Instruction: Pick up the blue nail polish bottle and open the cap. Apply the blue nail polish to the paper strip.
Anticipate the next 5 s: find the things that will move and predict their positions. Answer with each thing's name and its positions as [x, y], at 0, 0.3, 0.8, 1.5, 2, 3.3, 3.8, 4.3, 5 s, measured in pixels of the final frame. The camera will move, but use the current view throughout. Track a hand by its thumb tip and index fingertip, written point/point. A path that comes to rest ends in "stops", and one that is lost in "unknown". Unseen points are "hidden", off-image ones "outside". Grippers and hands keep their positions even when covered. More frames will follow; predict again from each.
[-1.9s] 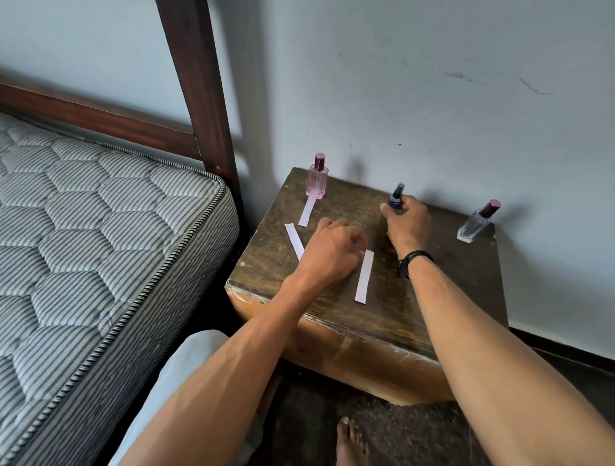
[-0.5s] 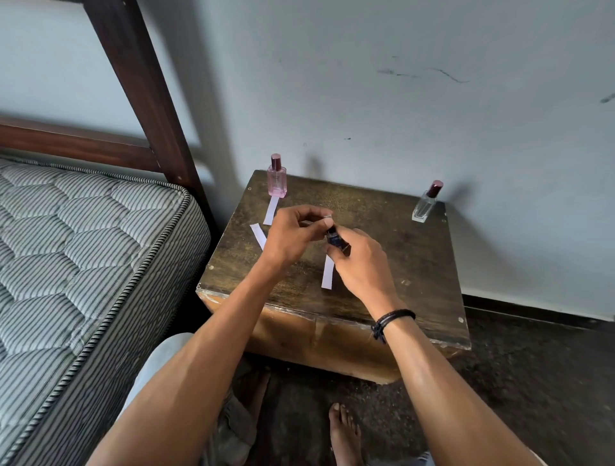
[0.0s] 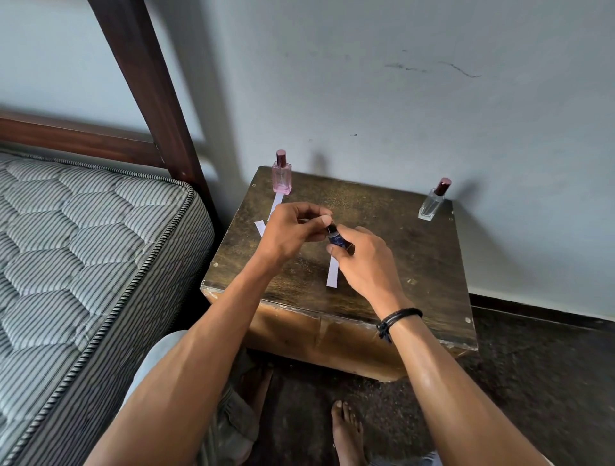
small blue bottle with black nozzle: [335, 237] [335, 237] [335, 236] [348, 231] [351, 268] [348, 276] stops
small clear cap: [328, 223] [325, 221] [317, 211] [310, 231] [309, 240] hidden hidden hidden hidden
left hand: [327, 219]/[328, 218] [324, 219]/[325, 217] [314, 211]/[317, 212] [311, 232]/[313, 228] [307, 240]/[311, 230] [333, 283]/[336, 241] stops
right hand: [332, 240]/[338, 220] [334, 241]/[336, 218] [337, 244]/[336, 225] [342, 229]/[351, 205] [341, 270]/[342, 241] [336, 271]/[331, 246] stops

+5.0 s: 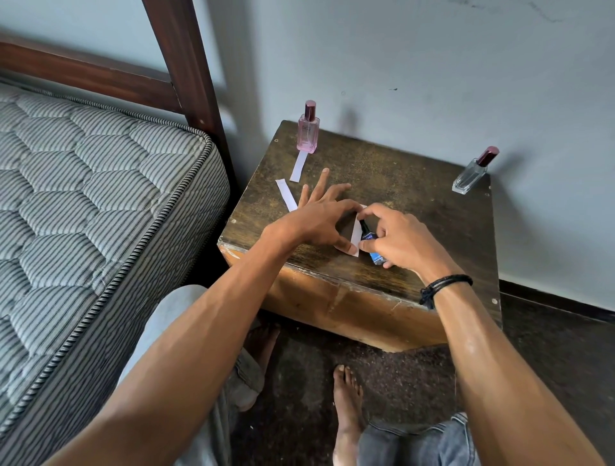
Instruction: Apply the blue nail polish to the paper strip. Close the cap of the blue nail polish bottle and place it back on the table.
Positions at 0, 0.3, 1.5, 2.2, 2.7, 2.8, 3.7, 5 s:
small blue bottle with black nozzle: [372, 245] [372, 245] [372, 240] [376, 244] [373, 251] [373, 251] [374, 251] [380, 216]
left hand: [355, 251]/[361, 208] [355, 251]/[361, 207] [349, 251]/[358, 208] [349, 251]/[358, 208] [350, 251]/[357, 207] [349, 251]/[357, 208] [349, 251]/[357, 206] [337, 212]/[345, 199]
right hand: [360, 240]/[358, 215] [361, 239]/[359, 216] [362, 237]/[359, 211] [364, 241]/[360, 218] [362, 249]/[355, 226] [362, 249]/[355, 227] [364, 251]/[356, 229] [378, 223]/[376, 206]

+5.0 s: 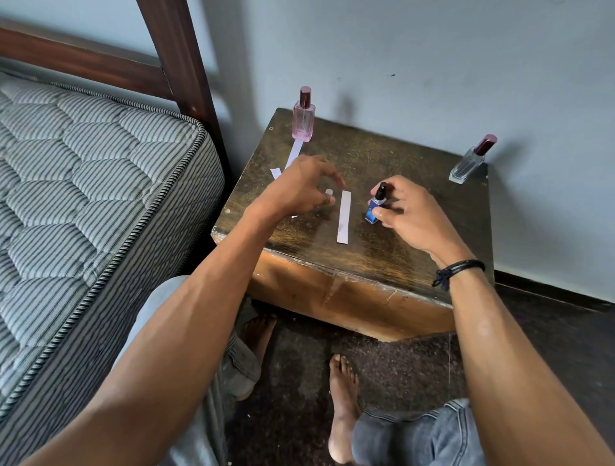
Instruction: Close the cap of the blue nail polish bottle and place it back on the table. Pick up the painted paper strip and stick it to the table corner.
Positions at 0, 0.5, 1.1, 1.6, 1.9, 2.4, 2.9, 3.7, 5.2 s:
small blue bottle with black nozzle: [376, 206] [375, 207] [375, 207] [375, 207] [375, 207] [376, 207] [375, 207] [377, 208] [393, 206]
small clear cap: [329, 193] [328, 190] [370, 176] [383, 174] [390, 178] [385, 189] [383, 191] [385, 191] [403, 193]
left hand: [332, 201]/[341, 188] [326, 189]/[335, 186] [369, 186]/[368, 169] [380, 185]/[377, 158] [365, 202]/[379, 170] [369, 211]/[382, 180] [368, 210]/[382, 181] [373, 210]/[381, 180] [346, 194]/[349, 191]
right hand: [374, 212]/[372, 195] [374, 220]/[369, 192] [400, 177]/[394, 165] [384, 175]/[388, 167] [390, 178]/[392, 172] [386, 190]/[385, 181] [385, 195]/[384, 187] [378, 200]/[380, 181] [425, 171]/[423, 162]

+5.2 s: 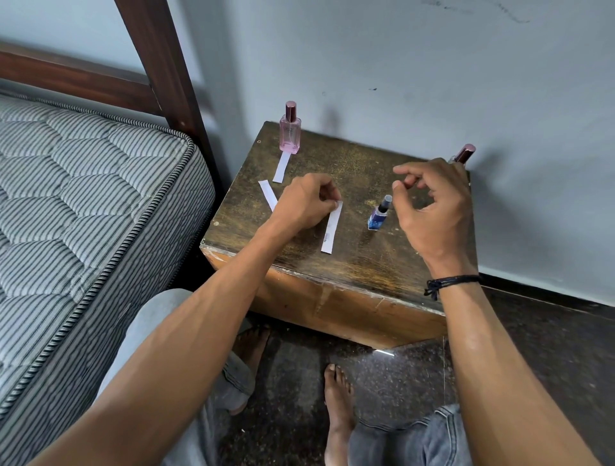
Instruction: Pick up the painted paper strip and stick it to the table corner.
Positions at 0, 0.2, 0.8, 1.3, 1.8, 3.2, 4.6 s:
white paper strip: [332, 227] [336, 211] [350, 189] [355, 175] [357, 185] stops
left hand: [333, 204]/[336, 201] [338, 188]/[341, 183] [357, 170]/[351, 154] [329, 196]/[334, 192] [346, 213]/[349, 203] [351, 211]/[352, 196] [336, 204]/[338, 192]
right hand: [405, 181]/[403, 172] [402, 175]/[400, 167] [362, 163]/[362, 160] [369, 155]/[370, 153] [363, 167]/[363, 167] [363, 164]/[364, 165] [369, 227]/[372, 214]

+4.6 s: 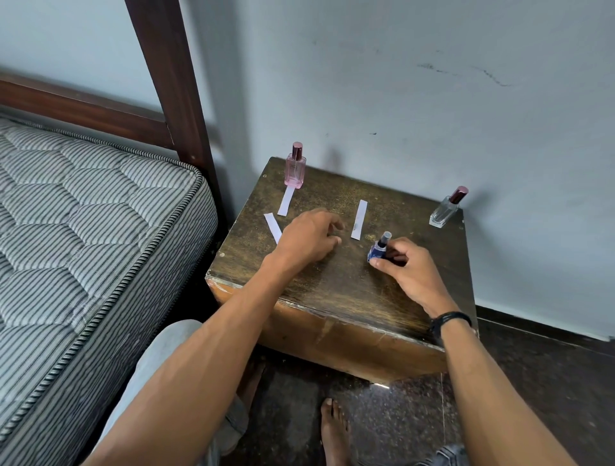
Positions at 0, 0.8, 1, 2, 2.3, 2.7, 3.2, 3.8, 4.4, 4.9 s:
small blue bottle with black nozzle: [379, 250] [376, 213] [373, 202] [369, 191] stops
small clear cap: [385, 238] [384, 201] [378, 190] [375, 178] stops
white paper strip: [275, 230] [275, 230] [275, 230] [275, 230] [275, 230] [275, 230] [275, 230] [275, 230] [278, 235] [275, 247]
left hand: [339, 238]/[341, 227] [366, 238]/[369, 211] [363, 232]/[365, 201] [350, 224]/[365, 195] [351, 222]/[365, 194] [351, 220]/[359, 196] [301, 225]/[312, 209] [291, 257]/[276, 234] [282, 243]/[283, 245] [275, 248]/[275, 249]
right hand: [370, 261]/[372, 249] [369, 224]/[369, 214] [368, 215]/[366, 205] [369, 201]/[365, 191] [369, 202]/[364, 192] [377, 204]/[383, 184] [376, 236]/[371, 228] [333, 261]/[329, 259] [322, 257]/[318, 256] [312, 254]/[308, 252]

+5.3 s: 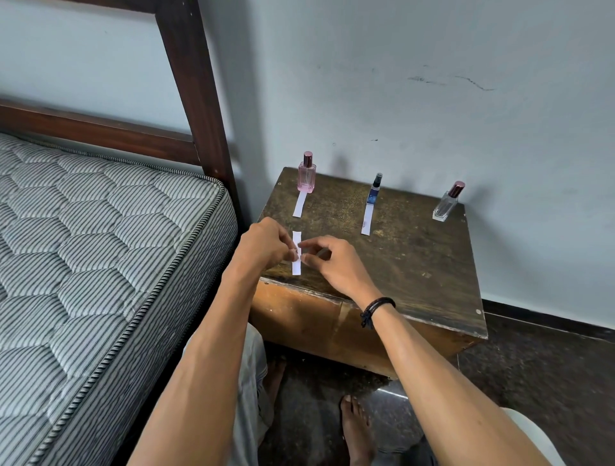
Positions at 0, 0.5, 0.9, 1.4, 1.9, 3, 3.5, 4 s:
white paper strip: [296, 253] [301, 261] [301, 271] [300, 273] [301, 272] [287, 258] stops
white paper strip: hidden [301, 254] [311, 241] [315, 239] [324, 233] [372, 232] [378, 265] [378, 261]
left hand: [296, 258]/[296, 254] [295, 255]/[296, 242] [307, 255]/[298, 243] [305, 258]/[301, 245] [303, 258]/[302, 246] [290, 249]/[296, 237] [306, 228]/[311, 221] [386, 281]/[381, 263]
right hand: [302, 255]/[298, 246] [302, 251]/[302, 251] [315, 240]/[314, 243] [322, 233]/[321, 232] [335, 226]/[334, 224] [371, 234]/[375, 235] [400, 262]/[394, 254] [383, 257]/[373, 242]

